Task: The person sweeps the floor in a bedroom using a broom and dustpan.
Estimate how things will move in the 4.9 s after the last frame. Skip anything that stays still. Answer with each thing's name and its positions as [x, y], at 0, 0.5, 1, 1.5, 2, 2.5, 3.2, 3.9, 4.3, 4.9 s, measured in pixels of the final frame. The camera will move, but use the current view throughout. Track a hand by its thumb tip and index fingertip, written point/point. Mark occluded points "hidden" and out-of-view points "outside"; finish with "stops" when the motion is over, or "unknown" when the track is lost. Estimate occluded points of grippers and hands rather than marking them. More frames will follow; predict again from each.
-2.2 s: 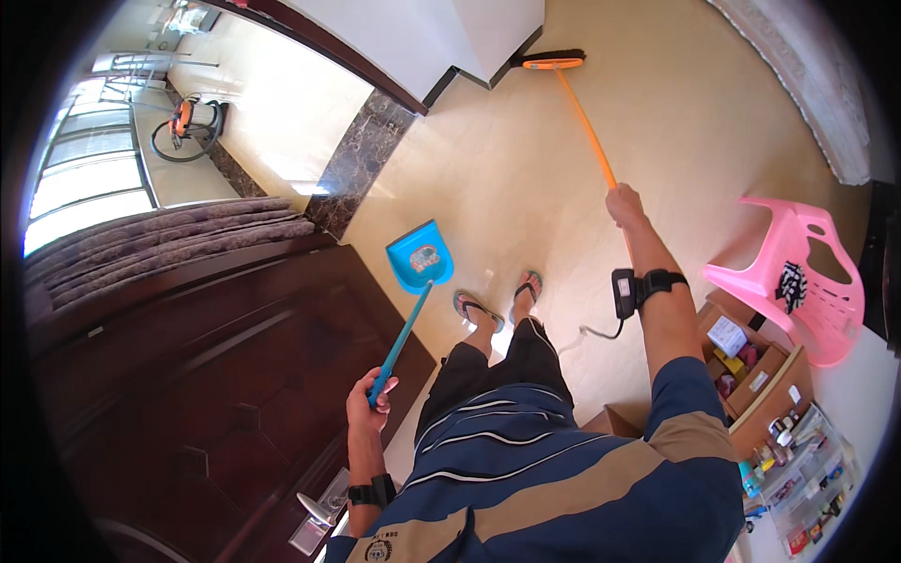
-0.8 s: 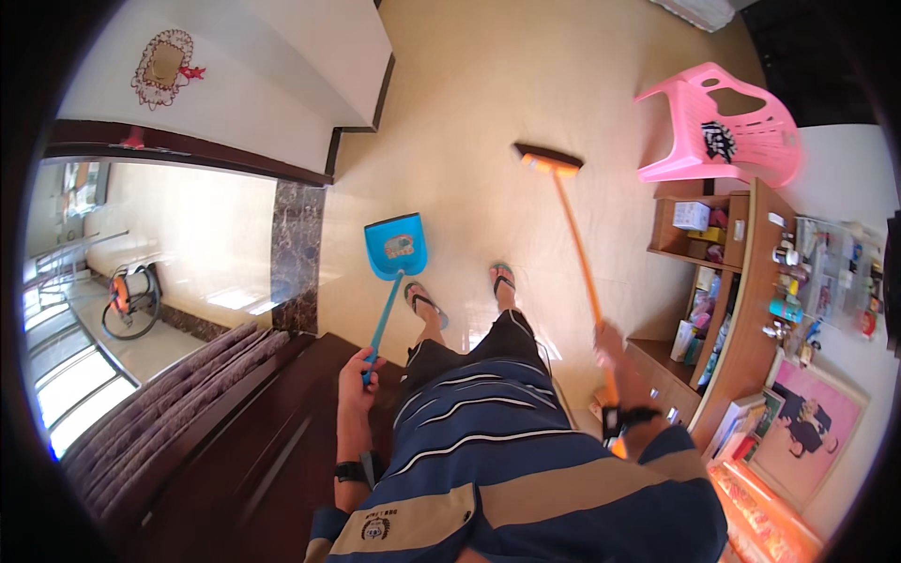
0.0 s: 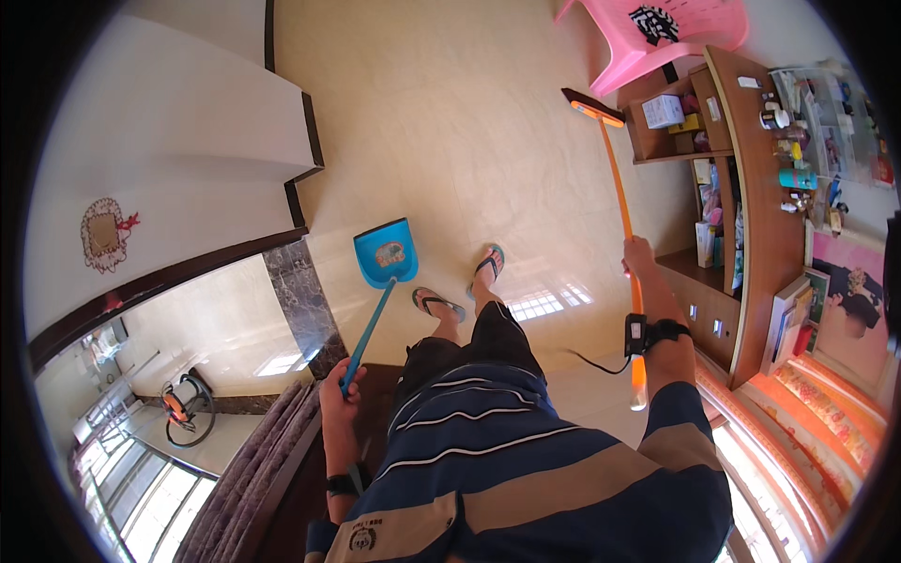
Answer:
orange broom: [595, 111] [535, 195] [646, 188] [463, 188] [424, 124] [405, 223] [474, 231] [357, 232] [352, 234] [387, 266]
blue long-handled dustpan: [387, 255] [402, 223] [412, 193] [336, 165] [302, 176] [301, 193] [339, 238] [331, 244] [322, 245] [315, 246]
left hand: [343, 365]/[349, 355] [346, 310]/[352, 303] [321, 281]/[331, 277] [275, 251]/[285, 248] [248, 242]/[258, 240] [239, 247]/[249, 246] [291, 240]/[287, 245] [313, 239]/[309, 244] [303, 234]/[299, 238] [293, 232]/[285, 237]
right hand: [625, 242]/[622, 254] [587, 400]/[584, 395] [623, 310]/[616, 318] [448, 382]/[447, 389] [424, 332]/[430, 333] [414, 424]/[420, 425] [414, 385]/[415, 385] [307, 443]/[305, 441] [315, 415]/[315, 416] [325, 424]/[322, 424]

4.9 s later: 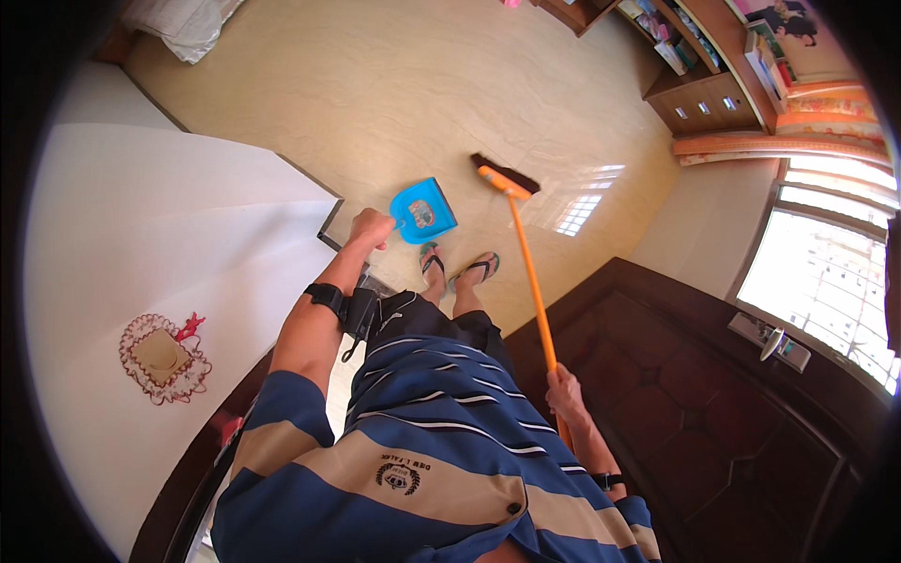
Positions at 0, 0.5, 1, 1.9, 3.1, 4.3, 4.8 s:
orange broom: [504, 180] [479, 163] [405, 185] [393, 58] outside outside outside
blue long-handled dustpan: [422, 213] [415, 212] [389, 216] [394, 167] outside outside outside
left hand: [390, 216]/[383, 229] [373, 221]/[370, 235] [362, 225]/[360, 238] [343, 227]/[349, 228] [258, 34]/[264, 35] outside outside
right hand: [552, 368]/[547, 373] [560, 388]/[553, 386] [541, 390]/[536, 400] [568, 278]/[557, 279] [481, 19]/[485, 25] [434, 13]/[444, 19] outside

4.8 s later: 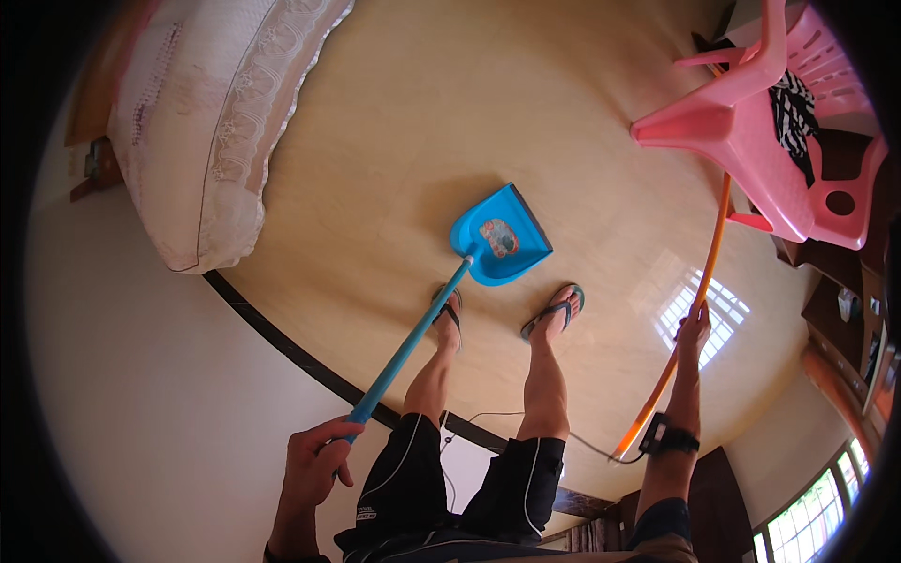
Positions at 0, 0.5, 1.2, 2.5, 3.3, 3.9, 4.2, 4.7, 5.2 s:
orange broom: [724, 204] [715, 203] [755, 240] [709, 333] [788, 338] [787, 326] [708, 298] [625, 112] [605, 143]
blue long-handled dustpan: [500, 236] [536, 255] [567, 282] [508, 347] [598, 282] [604, 202] [535, 95] [413, 34] [357, 40]
left hand: [343, 442]/[359, 427] [343, 413]/[357, 409] [345, 398]/[352, 397] [341, 375]/[357, 360] [365, 347]/[379, 331] [318, 261]/[335, 243] [273, 197]/[293, 191] [251, 123]/[268, 122] [212, 149]/[227, 146]
right hand: [697, 301]/[694, 299] [638, 403]/[640, 398] [677, 367]/[668, 367] [560, 530]/[556, 522] [651, 487]/[642, 487] [642, 481]/[635, 472] [529, 508]/[520, 502] [485, 523]/[500, 510] [550, 505]/[556, 500]

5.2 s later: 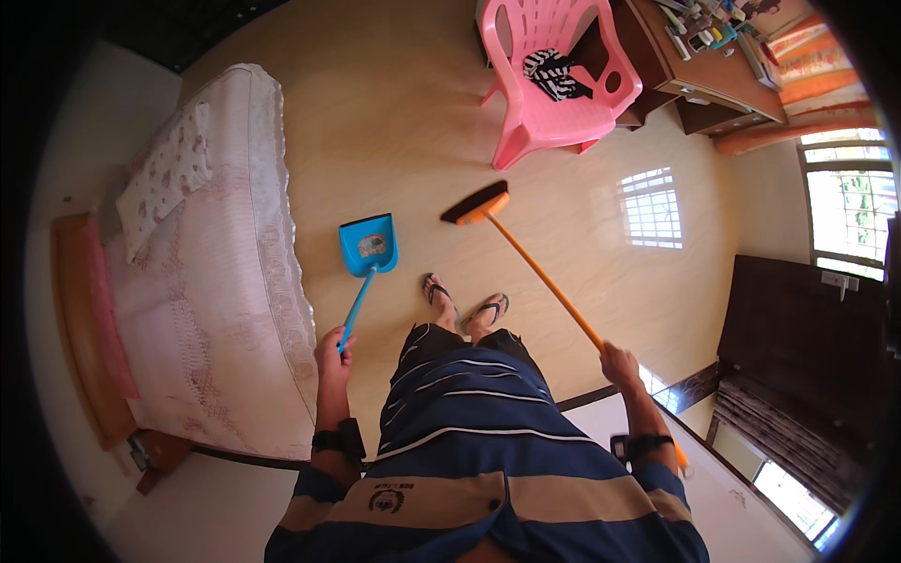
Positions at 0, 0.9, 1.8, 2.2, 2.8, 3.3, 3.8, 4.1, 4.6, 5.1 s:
orange broom: [480, 207] [557, 246] [536, 247] [563, 233] [567, 232] [556, 203] [539, 221] [537, 301] [589, 344] [554, 380]
blue long-handled dustpan: [369, 245] [470, 236] [519, 255] [520, 258] [519, 259] [507, 259] [440, 262] [432, 248] [443, 272] [489, 319]
left hand: [338, 327]/[342, 324] [403, 283]/[401, 288] [503, 260]/[495, 270] [504, 261]/[497, 271] [494, 264]/[488, 270] [430, 290]/[428, 293] [370, 311]/[372, 308] [352, 290]/[358, 288] [354, 293]/[358, 291] [394, 316]/[396, 315]
right hand: [602, 349]/[604, 347] [589, 416]/[590, 410] [563, 443]/[555, 437] [579, 431]/[575, 426] [573, 421]/[568, 415] [585, 396]/[588, 387] [556, 395]/[558, 387] [512, 480]/[515, 475] [492, 483]/[493, 477] [453, 498]/[453, 493]

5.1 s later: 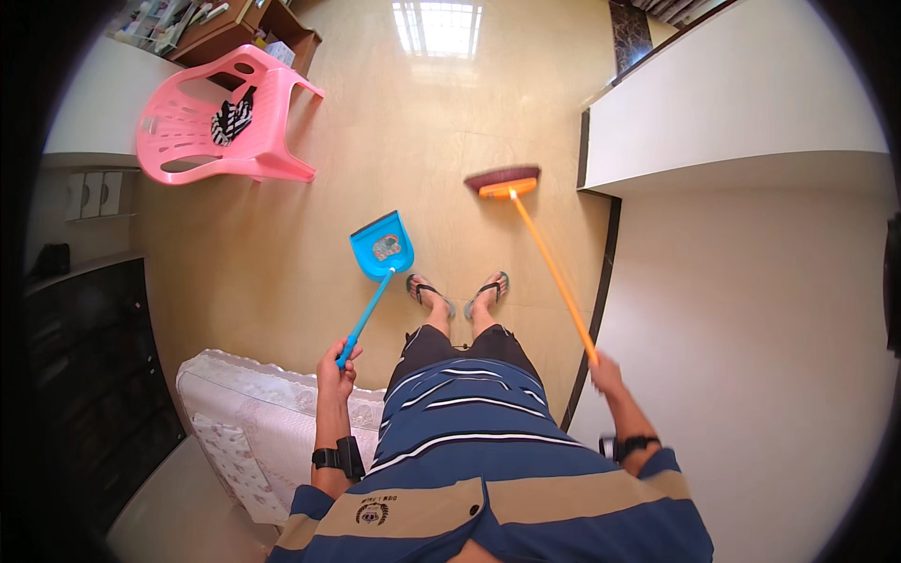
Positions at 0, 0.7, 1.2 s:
orange broom: [507, 186] [583, 102] [558, 228]
blue long-handled dustpan: [383, 246] [438, 231] [444, 215]
left hand: [339, 340]/[346, 335] [353, 325]/[358, 319] [365, 287]/[371, 284]
right hand: [594, 354]/[592, 350] [606, 242]/[600, 241] [581, 427]/[580, 421]

